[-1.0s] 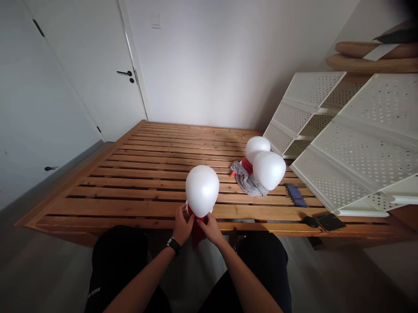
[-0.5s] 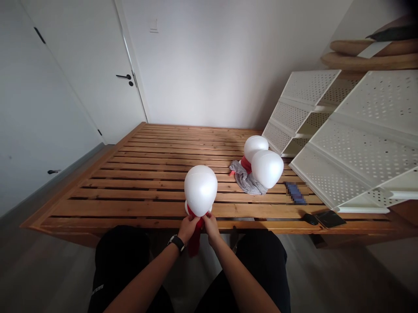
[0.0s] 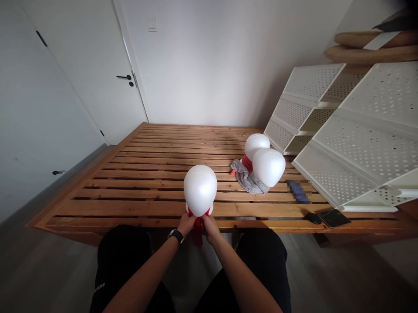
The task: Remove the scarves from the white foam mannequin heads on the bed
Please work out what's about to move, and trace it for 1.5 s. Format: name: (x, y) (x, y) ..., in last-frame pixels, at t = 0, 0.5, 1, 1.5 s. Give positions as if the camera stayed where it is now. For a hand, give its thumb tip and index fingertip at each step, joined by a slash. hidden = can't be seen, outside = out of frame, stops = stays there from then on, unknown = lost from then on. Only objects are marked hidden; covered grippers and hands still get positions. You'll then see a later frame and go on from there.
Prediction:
red scarf: (198, 225) (196, 225) (192, 223) (188, 222)

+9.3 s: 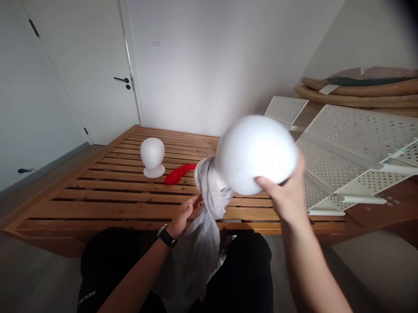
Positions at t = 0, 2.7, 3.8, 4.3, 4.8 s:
white foam mannequin head: (251, 156) (195, 194) stops
gray scarf: (209, 204) (188, 226) (220, 223) (226, 215) (223, 203)
left hand: (191, 203)/(201, 195) (188, 214)/(189, 216) unknown
right hand: (256, 178)/(291, 148) (190, 220)/(184, 231) (221, 209)/(219, 211) (246, 206)/(248, 209) (233, 202)/(231, 204)

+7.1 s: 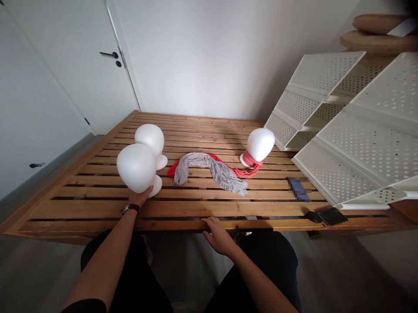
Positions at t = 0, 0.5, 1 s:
coral pink scarf: (251, 163) (251, 163) (261, 163)
left hand: (153, 187)/(141, 182) (152, 200)/(137, 193) (155, 209)/(150, 205)
right hand: (204, 233)/(200, 221) (253, 171)/(254, 172) (271, 156)/(269, 158)

